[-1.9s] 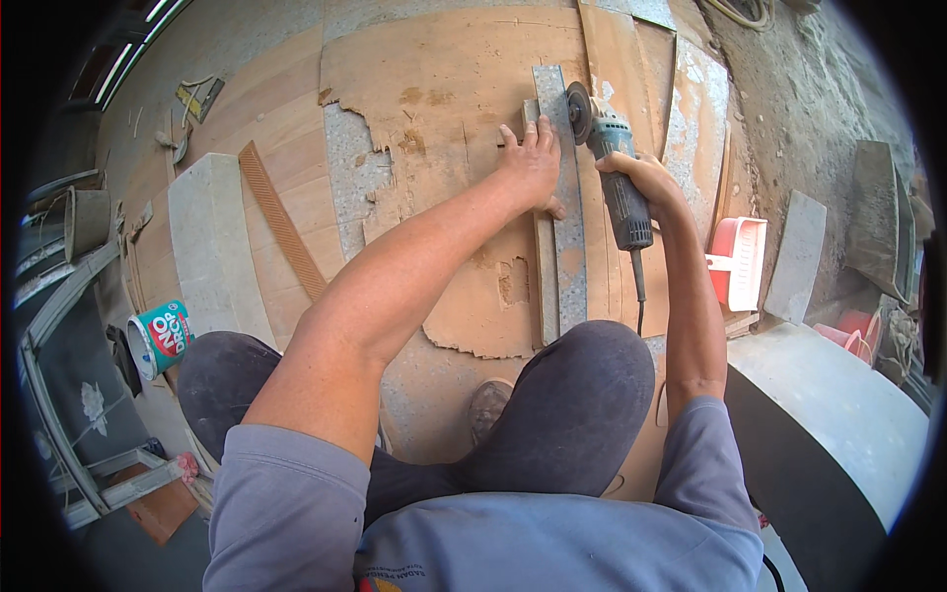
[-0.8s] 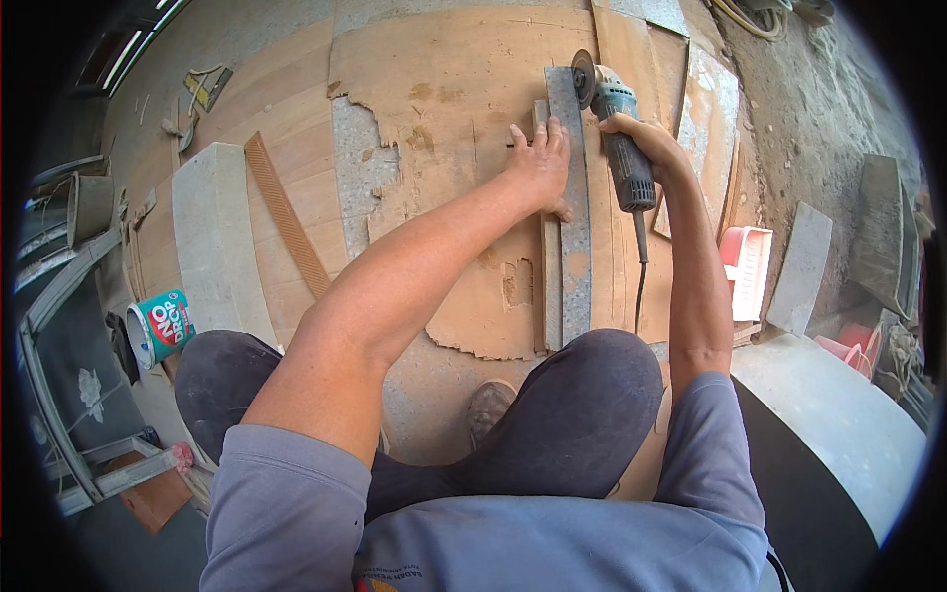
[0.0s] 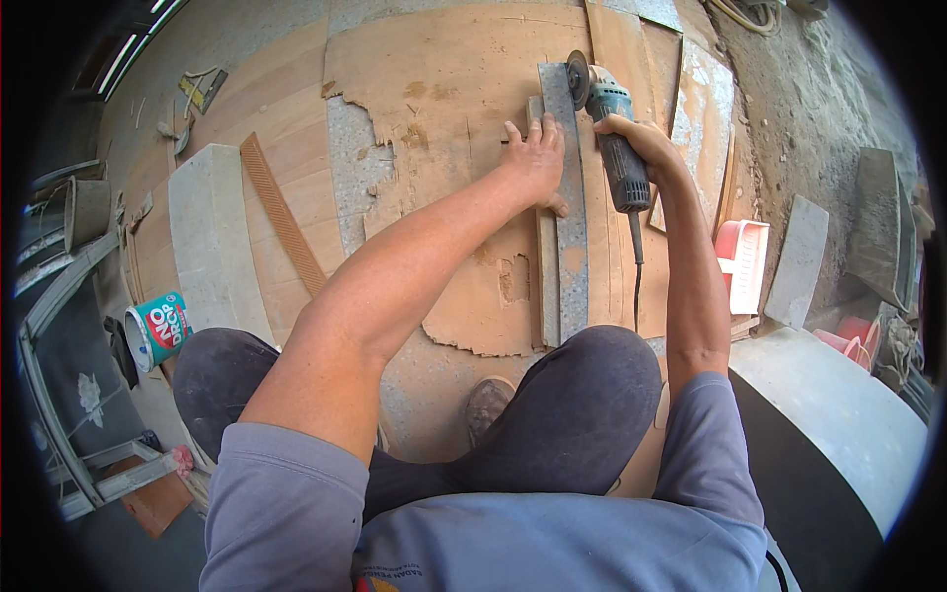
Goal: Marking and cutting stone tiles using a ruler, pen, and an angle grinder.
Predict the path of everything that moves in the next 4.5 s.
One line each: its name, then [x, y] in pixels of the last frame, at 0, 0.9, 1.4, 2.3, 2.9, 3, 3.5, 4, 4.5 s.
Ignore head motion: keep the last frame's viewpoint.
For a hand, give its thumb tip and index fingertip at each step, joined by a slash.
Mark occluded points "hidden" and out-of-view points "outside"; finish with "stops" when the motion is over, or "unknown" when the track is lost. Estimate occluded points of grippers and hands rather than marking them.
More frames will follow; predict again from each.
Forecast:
teal and black angle grinder: [614, 127] [617, 142] [621, 165] [625, 201] [629, 229] [630, 233] [626, 221] [624, 189] [621, 165]
right hand: [600, 125]/[605, 139] [601, 143]/[609, 156] [607, 165]/[614, 176] [612, 204]/[619, 216] [615, 235]/[622, 243] [616, 241]/[623, 248] [612, 229]/[621, 236] [610, 191]/[617, 204] [605, 165]/[612, 177]

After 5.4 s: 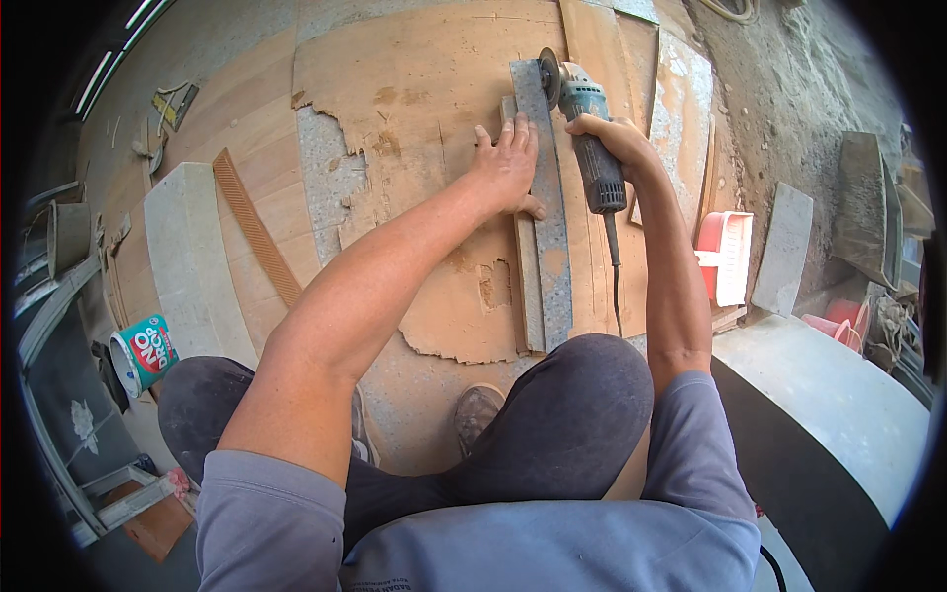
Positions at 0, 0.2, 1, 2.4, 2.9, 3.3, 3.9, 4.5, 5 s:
teal and black angle grinder: [589, 126] [587, 120] [592, 146] [604, 212] [605, 226] [606, 247] [606, 252] [602, 216] [598, 193]
right hand: [573, 126]/[581, 137] [571, 121]/[580, 132] [576, 147]/[586, 159] [587, 214]/[595, 222] [589, 231]/[598, 238] [592, 253]/[601, 256] [592, 259]/[598, 261] [588, 220]/[596, 227] [584, 197]/[593, 205]

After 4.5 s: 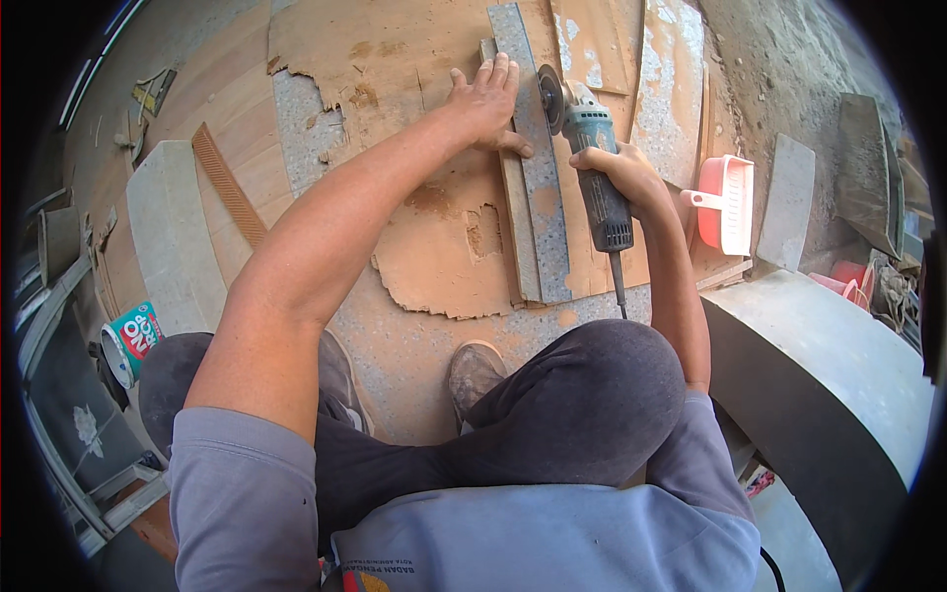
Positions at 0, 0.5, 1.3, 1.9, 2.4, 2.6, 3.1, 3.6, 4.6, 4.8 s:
teal and black angle grinder: [593, 155] [587, 132] [582, 96] [575, 74] [572, 61] [572, 62] [577, 83] [582, 102] [591, 139] [594, 147]
right hand: [578, 159]/[588, 168] [573, 135]/[583, 146] [565, 97]/[576, 110] [556, 73]/[567, 86] [552, 60]/[563, 72] [552, 64]/[562, 75] [557, 83]/[569, 95] [563, 103]/[575, 114] [573, 143]/[584, 151] [578, 151]/[587, 160]

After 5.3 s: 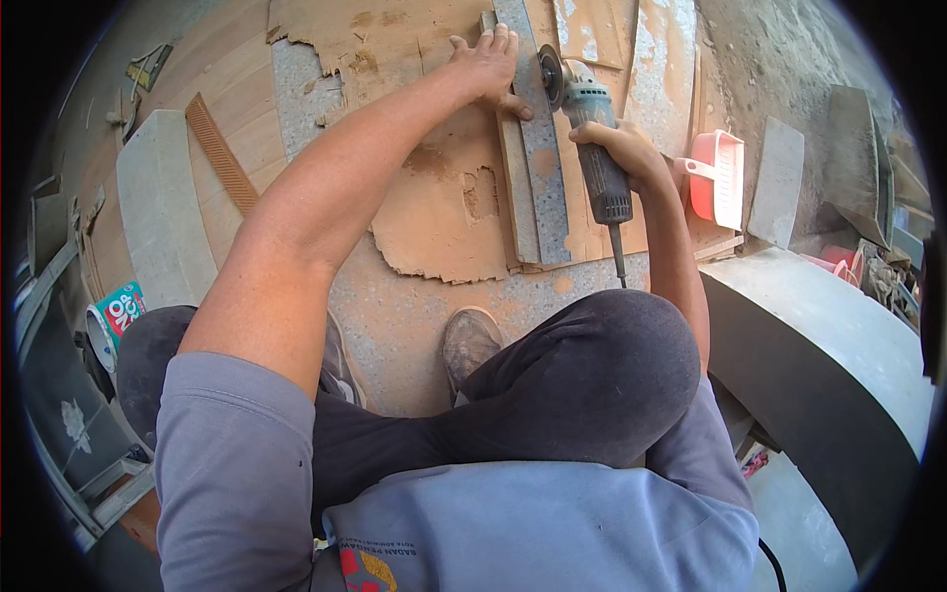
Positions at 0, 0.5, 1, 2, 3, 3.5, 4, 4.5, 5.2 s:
teal and black angle grinder: [593, 130] [602, 136] [601, 147] [597, 148] [600, 165] [601, 176] [602, 188] [604, 197] [605, 211]
left hand: [524, 117]/[513, 31] [524, 117]/[513, 37] [522, 118]/[521, 80] unknown
right hand: [577, 132]/[585, 142] [588, 139]/[597, 151] [586, 147]/[594, 157] [582, 150]/[589, 160] [583, 170]/[589, 173] [587, 181]/[594, 186] [588, 193]/[596, 198] [590, 203]/[597, 208] [593, 218]/[600, 221]

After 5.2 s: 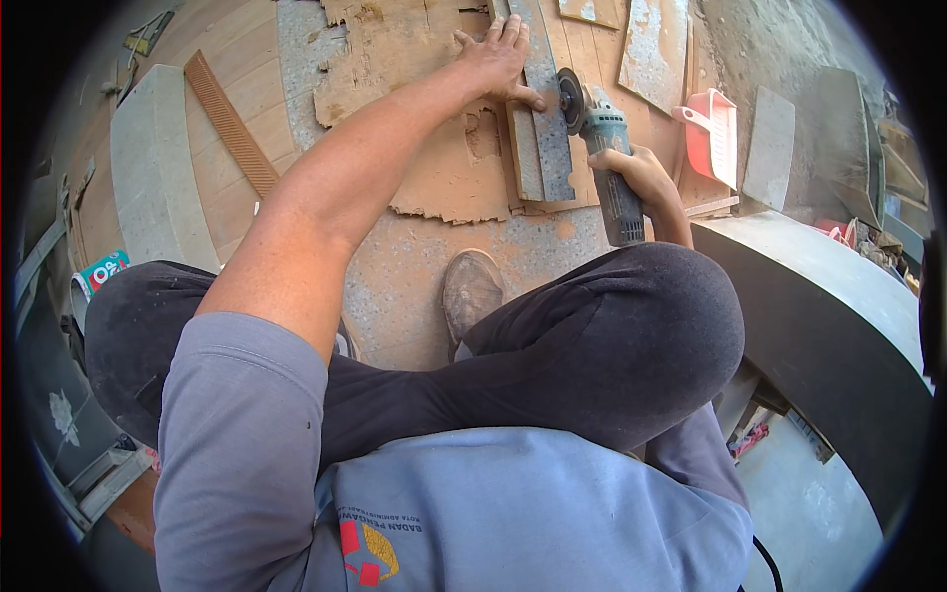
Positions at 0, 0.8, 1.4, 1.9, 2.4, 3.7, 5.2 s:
teal and black angle grinder: [607, 154] [609, 163] [609, 172] [611, 178] [612, 184] [612, 196] [612, 209]
right hand: [596, 158]/[601, 165] [597, 171]/[600, 175] [598, 180]/[602, 185] [599, 189]/[603, 189] [601, 195]/[605, 199] [602, 210]/[609, 213] [601, 234]/[602, 227]

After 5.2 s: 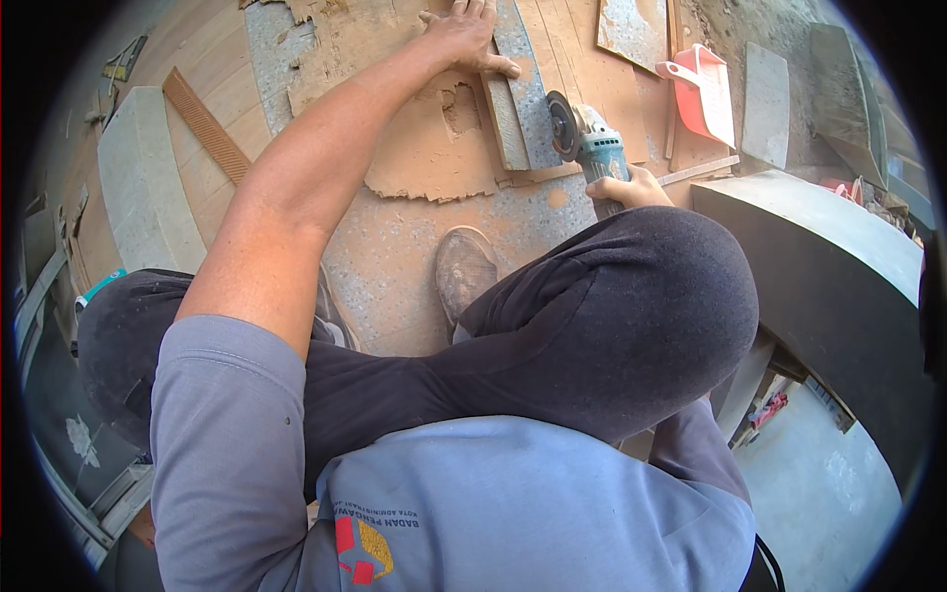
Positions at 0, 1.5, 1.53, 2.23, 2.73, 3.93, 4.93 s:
teal and black angle grinder: [604, 173] [617, 191] [615, 190] [609, 189] [607, 180] [601, 161] [607, 166]
right hand: [594, 199]/[595, 192] [605, 206]/[612, 202] [604, 206]/[611, 201] [602, 210]/[611, 202] [595, 201]/[606, 197] [590, 175]/[598, 183] [594, 210]/[596, 195]

